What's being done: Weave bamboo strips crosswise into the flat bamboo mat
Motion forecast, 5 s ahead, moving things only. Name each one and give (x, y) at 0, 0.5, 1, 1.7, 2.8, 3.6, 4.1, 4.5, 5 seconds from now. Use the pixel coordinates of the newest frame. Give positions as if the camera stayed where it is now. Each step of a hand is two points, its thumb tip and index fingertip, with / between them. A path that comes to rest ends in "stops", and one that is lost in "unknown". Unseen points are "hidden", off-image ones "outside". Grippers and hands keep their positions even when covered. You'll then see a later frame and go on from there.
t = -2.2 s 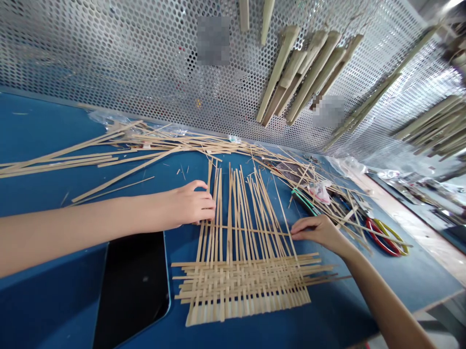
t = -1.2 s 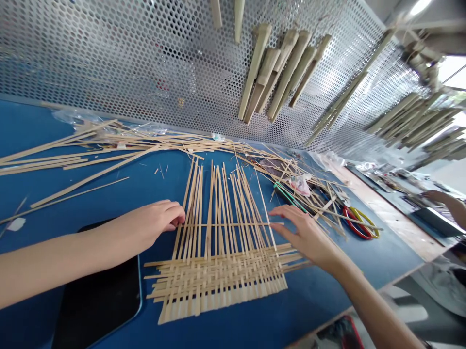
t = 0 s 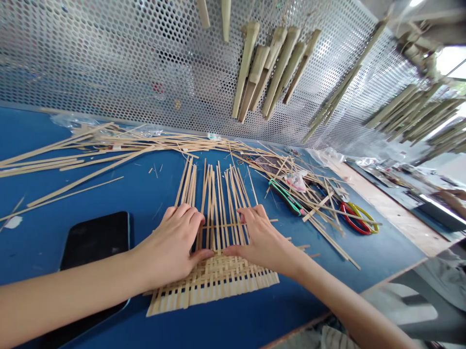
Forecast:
thin bamboo strip: (223, 225) (222, 238) (217, 240) (200, 241) (195, 245) (208, 245) (211, 245) (220, 243) (231, 242)
left hand: (214, 249)/(202, 229) (215, 262)/(204, 244) (194, 260)/(187, 238) (181, 263)/(171, 250) (181, 256)/(174, 256) (179, 267)/(165, 262) (182, 267)/(171, 259) (223, 270)/(214, 247) (242, 280)/(225, 244)
right hand: (223, 253)/(232, 219) (224, 253)/(233, 233) (226, 248)/(234, 237) (188, 276)/(199, 240) (191, 270)/(195, 247) (227, 263)/(226, 229) (228, 262)/(227, 235) (248, 242)/(248, 229) (249, 263)/(258, 241)

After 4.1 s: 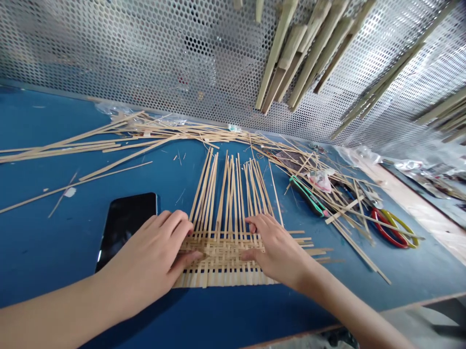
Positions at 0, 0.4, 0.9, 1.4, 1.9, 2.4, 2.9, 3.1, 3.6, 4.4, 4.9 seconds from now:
thin bamboo strip: (229, 233) (238, 232) (248, 233) (250, 234) (238, 234) (237, 232) (232, 236) (220, 236) (214, 235) hidden hidden
woven bamboo mat: (229, 244) (237, 243) (240, 244) (241, 244) (239, 244) (238, 243) (233, 244) (231, 245) (230, 244) stops
left hand: (202, 249)/(192, 240) (241, 258)/(232, 235) (257, 271)/(242, 234) (254, 261)/(243, 239) (236, 245)/(226, 240) (229, 242)/(226, 244) (215, 248)/(204, 234) (203, 245)/(190, 239) (202, 245)/(191, 243) (202, 241)/(199, 241) (203, 243)/(199, 240)
right hand: (244, 251)/(244, 226) (266, 235)/(267, 222) (265, 256)/(276, 236) (264, 250)/(273, 232) (239, 254)/(239, 226) (243, 253)/(240, 230) (233, 257)/(237, 217) (213, 263)/(214, 227) (211, 260)/(213, 236) (213, 253)/(212, 245) (214, 249)/(212, 241)

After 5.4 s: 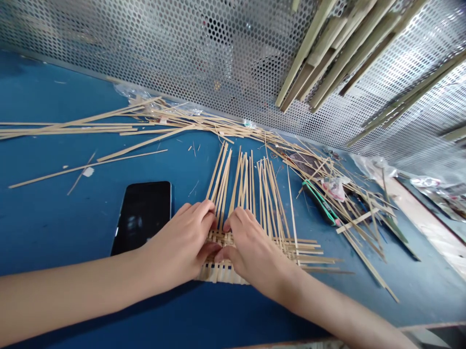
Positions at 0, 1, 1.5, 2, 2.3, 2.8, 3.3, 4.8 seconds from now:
left hand: (211, 235)/(211, 237) (194, 232)/(190, 237) (189, 232)/(191, 238) (213, 246)/(217, 235) (213, 239)/(212, 232) (210, 235)/(213, 234) (195, 237)/(205, 235) (218, 242)/(212, 235)
right hand: (229, 245)/(225, 239) (215, 244)/(209, 240) (216, 248)/(206, 242) (218, 262)/(224, 217) (215, 256)/(216, 222) (217, 258)/(216, 227) (210, 256)/(217, 215) (250, 240)/(260, 200)

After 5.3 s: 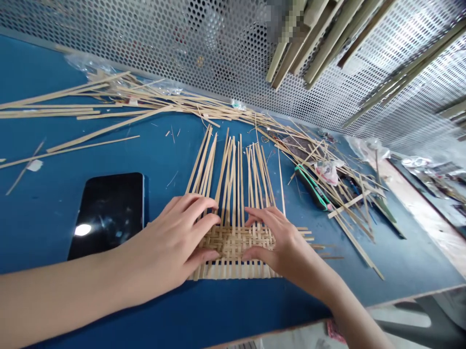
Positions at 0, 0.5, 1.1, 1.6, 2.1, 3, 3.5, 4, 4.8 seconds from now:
left hand: (216, 249)/(214, 232) (221, 245)/(217, 234) (218, 236)/(229, 225) (216, 241)/(224, 237) (221, 238)/(229, 228) (269, 276)/(266, 230) (235, 204)/(232, 208) (213, 211)/(226, 219) (212, 224)/(226, 224)
right hand: (245, 250)/(244, 212) (244, 244)/(240, 217) (257, 218)/(223, 210) (254, 212)/(228, 219) (256, 197)/(251, 195) (268, 289)/(274, 221) (280, 245)/(277, 220) (256, 217)/(227, 225) (233, 225)/(228, 229)

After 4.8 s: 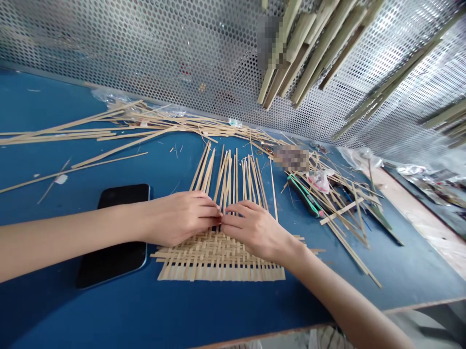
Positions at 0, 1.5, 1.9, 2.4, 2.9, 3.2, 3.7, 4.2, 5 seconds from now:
left hand: (209, 228)/(222, 229) (213, 210)/(220, 208) (213, 214)/(224, 204) (215, 209)/(223, 204) (215, 214)/(223, 203) (216, 215)/(222, 205) (215, 214)/(223, 206) (217, 215)/(223, 205) (221, 213)/(224, 204)
right hand: (227, 229)/(224, 234) (229, 217)/(220, 214) (226, 221)/(222, 208) (225, 227)/(223, 202) (224, 227)/(221, 202) (224, 227)/(223, 204) (224, 226)/(221, 211) stops

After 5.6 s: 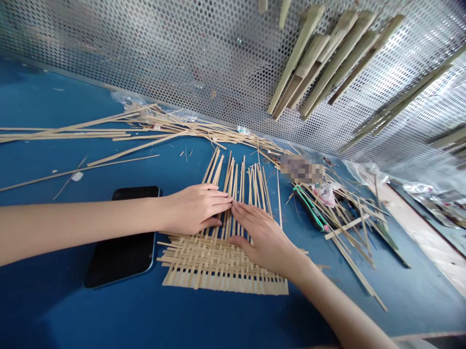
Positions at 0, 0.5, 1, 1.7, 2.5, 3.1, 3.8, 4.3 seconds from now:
woven bamboo mat: (226, 246) (227, 246) (234, 251) (233, 251) (233, 249) (235, 250) (233, 251) (239, 253)
left hand: (223, 223)/(233, 206) (231, 234)/(234, 200) (234, 290)/(234, 240) (231, 282)/(232, 243) (261, 287)/(255, 249) (263, 295)/(262, 249) (282, 292)/(277, 253) (237, 302)/(241, 229)
right hand: (227, 238)/(230, 207) (231, 235)/(230, 204) (239, 286)/(256, 221) (232, 296)/(244, 232) (270, 304)/(271, 235) (278, 302)/(273, 229) (276, 283)/(277, 254) (291, 270)/(292, 226)

